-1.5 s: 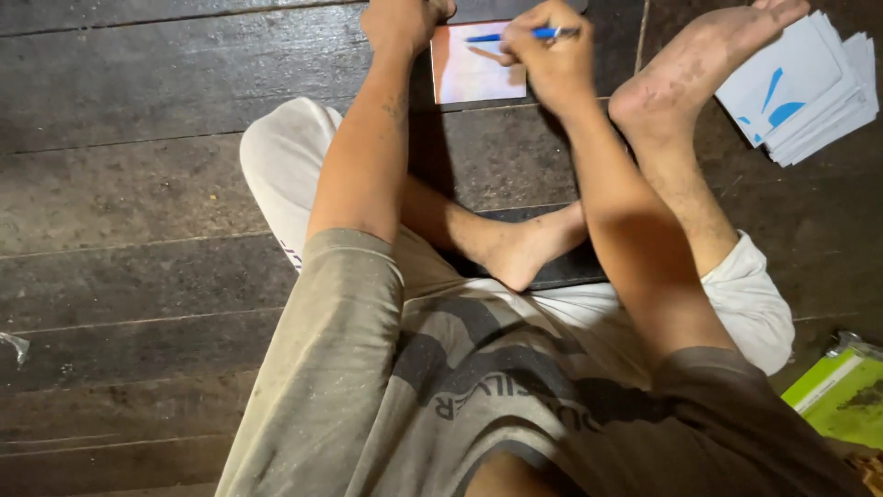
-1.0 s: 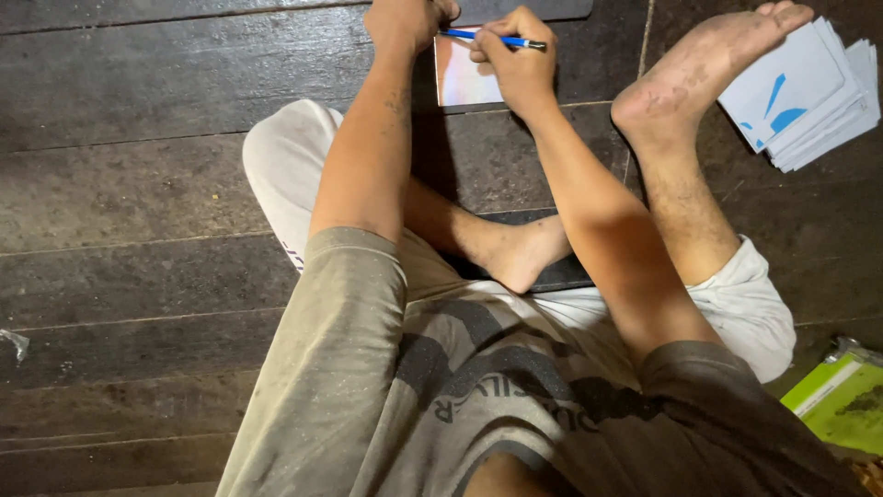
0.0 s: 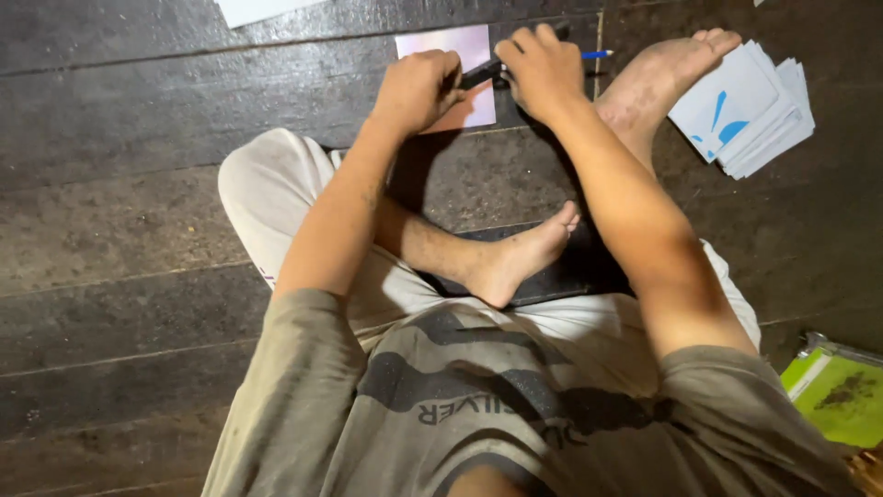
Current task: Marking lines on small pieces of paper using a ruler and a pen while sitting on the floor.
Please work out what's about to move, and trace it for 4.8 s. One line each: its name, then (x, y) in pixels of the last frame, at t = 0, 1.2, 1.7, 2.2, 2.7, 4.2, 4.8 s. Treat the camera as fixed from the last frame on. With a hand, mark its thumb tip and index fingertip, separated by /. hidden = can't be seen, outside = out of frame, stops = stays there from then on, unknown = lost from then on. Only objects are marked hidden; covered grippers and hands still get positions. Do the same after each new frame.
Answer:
blue pen: (568, 57) (776, 92) outside (797, 290) (781, 298) (531, 79) (537, 88)
dark metal ruler: (486, 70) hidden hidden hidden hidden (456, 13) (464, 18)
small pink paper: (447, 77) (437, 77) (443, 82) outside outside hidden hidden
small pink paper with white and blue back: (723, 101) (729, 121) (842, 118) (837, 220) (810, 229) (459, 73) (461, 71)
left hand: (455, 92)/(445, 79) (455, 121)/(431, 24) (473, 76)/outside (493, 35)/outside outside (425, 61)/(420, 14) (444, 80)/(425, 9)
right hand: (518, 64)/(510, 45) (712, 137)/(787, 87) (827, 151)/outside (812, 267)/(848, 270) (801, 278)/(838, 261) (464, 86)/(485, 41) (484, 79)/(502, 56)

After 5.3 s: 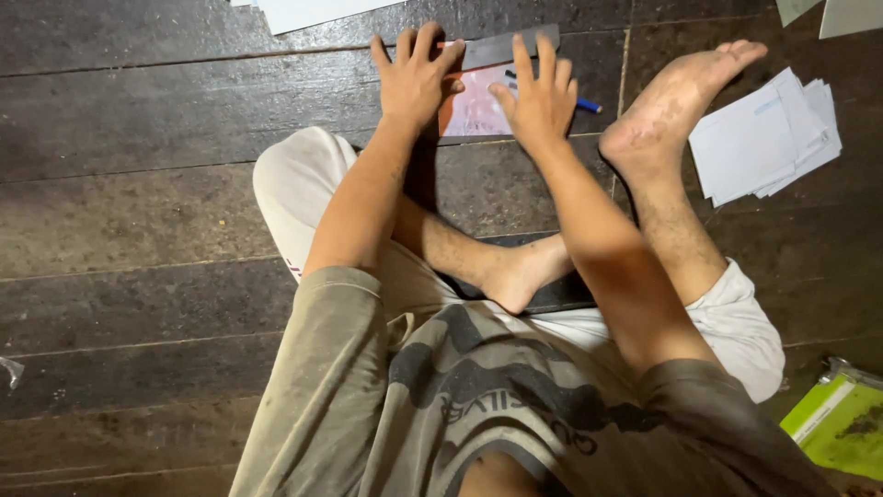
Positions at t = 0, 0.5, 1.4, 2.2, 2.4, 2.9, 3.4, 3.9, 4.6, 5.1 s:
blue pen: (555, 91) (580, 63) (566, 95) (517, 100) (497, 98) (532, 82) (587, 120) (647, 161) (586, 139) (584, 122)
dark metal ruler: (483, 51) (488, 54) (484, 50) (491, 61) (483, 54) (487, 45) (487, 73) (524, 95) (562, 95) (503, 66)
small pink paper with white and blue back: (476, 91) (476, 91) (476, 91) (476, 91) (476, 91) (476, 91) (476, 91) (476, 91) (465, 120) (465, 102)
left hand: (456, 88)/(456, 44) (459, 84)/(457, 39) (453, 76)/(456, 35) (464, 56)/(436, 43) (460, 48)/(430, 40) (464, 40)/(433, 37) (470, 91)/(455, 51) (459, 77)/(443, 53) (475, 145)/(436, 86) (489, 114)/(428, 71)
right hand: (495, 87)/(519, 43) (526, 64)/(538, 44) (495, 109)/(516, 70) (571, 133)/(651, 93) (485, 107)/(502, 99) (547, 91)/(594, 80) (589, 95)/(576, 68) (579, 139)/(579, 104) (561, 150)/(588, 124) (546, 117)/(549, 80)

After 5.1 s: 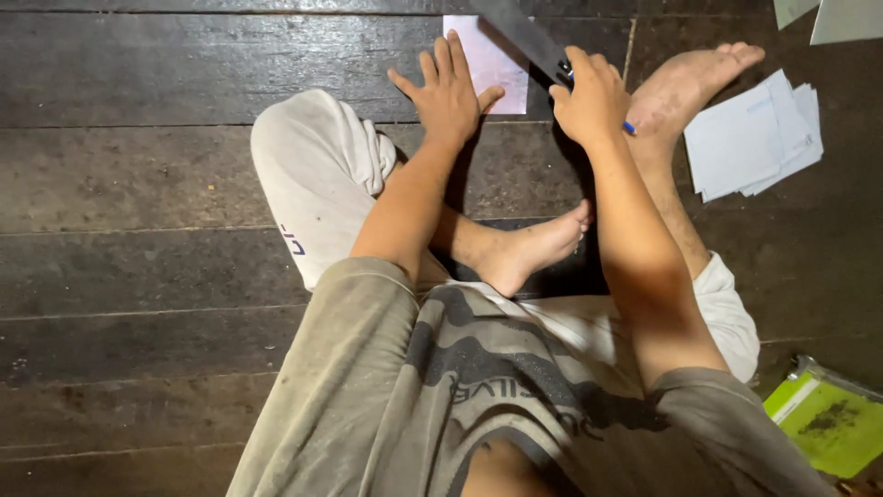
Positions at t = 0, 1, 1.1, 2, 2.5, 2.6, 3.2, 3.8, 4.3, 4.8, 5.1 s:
blue pen: (599, 99) (570, 50) (567, 53) (497, 42) (498, 36) (501, 37) (622, 49) (603, 123) (666, 188) (631, 178) (616, 149)
dark metal ruler: (524, 34) (490, 30) (492, 30) (498, 19) (498, 15) (499, 14) (503, 19) (522, 104) (609, 103) (592, 99) (570, 77)
small pink paper with white and blue back: (486, 65) (488, 55) (488, 55) (488, 55) (488, 55) (488, 55) (488, 55) (488, 55) (486, 83) (485, 94) (487, 55)
left hand: (504, 86)/(448, 33) (503, 80)/(457, 32) (481, 53)/(454, 26) (461, 19)/outside (459, 15)/outside (460, 15)/outside (461, 20)/(437, 4) (493, 116)/(494, 80) (481, 114)/(490, 72) (508, 118)/(489, 58) (509, 78)/(490, 16)
right hand: (562, 92)/(569, 54) (518, 49)/(511, 14) (517, 44)/(511, 8) (495, 41)/(512, 45) (495, 31)/(512, 35) (499, 34)/(518, 39) (624, 42)/(647, 44) (550, 122)/(548, 79) (619, 158)/(634, 134) (586, 153)/(607, 121) (567, 133)/(591, 96)

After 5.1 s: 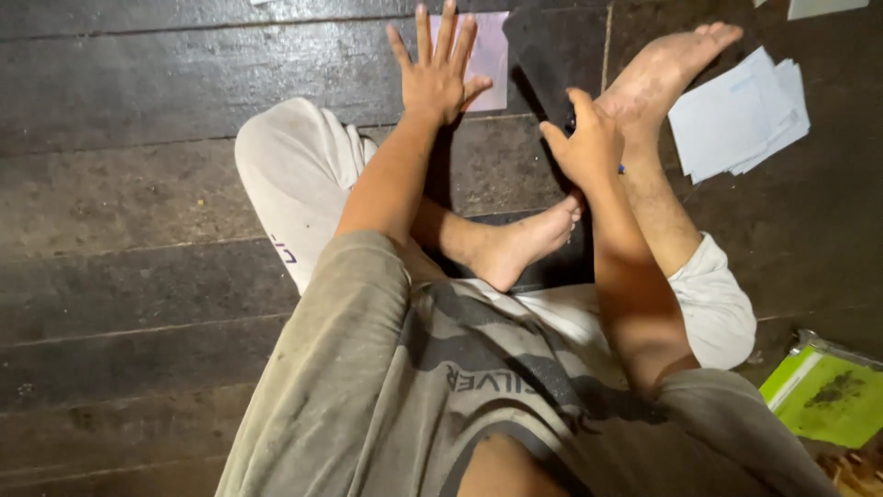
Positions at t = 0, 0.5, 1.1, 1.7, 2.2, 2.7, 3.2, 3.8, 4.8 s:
blue pen: (599, 149) (598, 121) (585, 77) (547, 36) (546, 31) (512, 39) (477, 48) (589, 41) (610, 202)
dark metal ruler: (549, 80) (538, 46) (505, 30) (480, 29) (478, 29) (479, 33) (484, 31) (489, 26) (566, 141)
left hand: (491, 84)/(468, 25) (499, 55)/outside (472, 69)/(449, 44) (470, 97)/(452, 60) (466, 90)/(449, 59) (437, 34)/(421, 22) (442, 32)/(422, 14) (443, 33)/(425, 18) (460, 85)/(460, 30)
right hand: (550, 135)/(571, 98) (549, 94)/(568, 56) (539, 64)/(540, 30) (503, 46)/(487, 32) (499, 39)/(487, 27) outside/(518, 4) (476, 48)/(490, 47) (587, 38)/(602, 40) (567, 193)/(584, 137)

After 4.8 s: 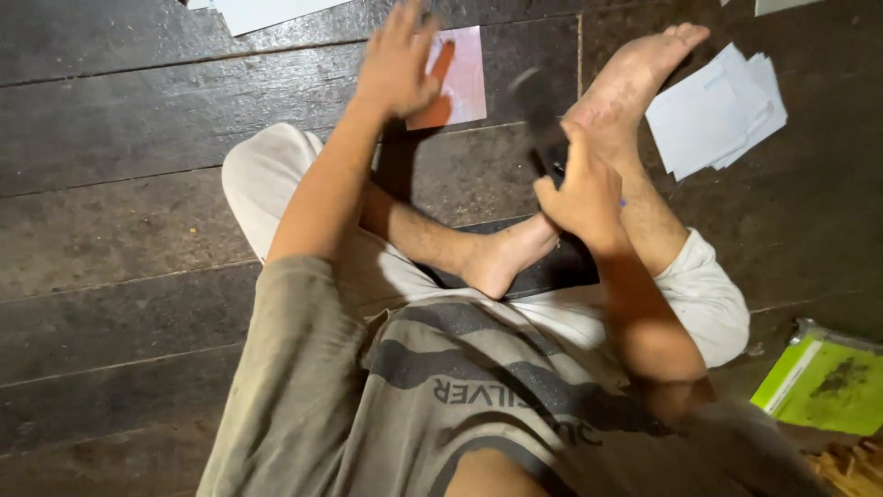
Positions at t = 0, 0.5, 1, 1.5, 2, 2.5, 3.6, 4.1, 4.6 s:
blue pen: (593, 186) (579, 137) (566, 91) (554, 52) (535, 45) (533, 40) (471, 38) (486, 39) (523, 50)
dark metal ruler: (546, 127) (562, 88) (539, 47) (474, 22) (464, 30) (466, 24) hidden hidden (483, 23)
small pink paper with white and blue back: (444, 79) (459, 84) (453, 55) (459, 55) (458, 65) stops
left hand: (438, 75)/(435, 18) (453, 134)/(448, 82) (459, 100)/(440, 46) (461, 101)/(408, 26) (459, 100)/(414, 34) (459, 106)/(413, 32) unknown
right hand: (550, 179)/(564, 122) (553, 159)/(574, 106) (529, 106)/(557, 58) (503, 41)/(500, 20) (489, 42)/(477, 15) (485, 33)/(477, 7) (474, 37)/(483, 40) (560, 42)/(620, 24) (517, 47)/(528, 52)

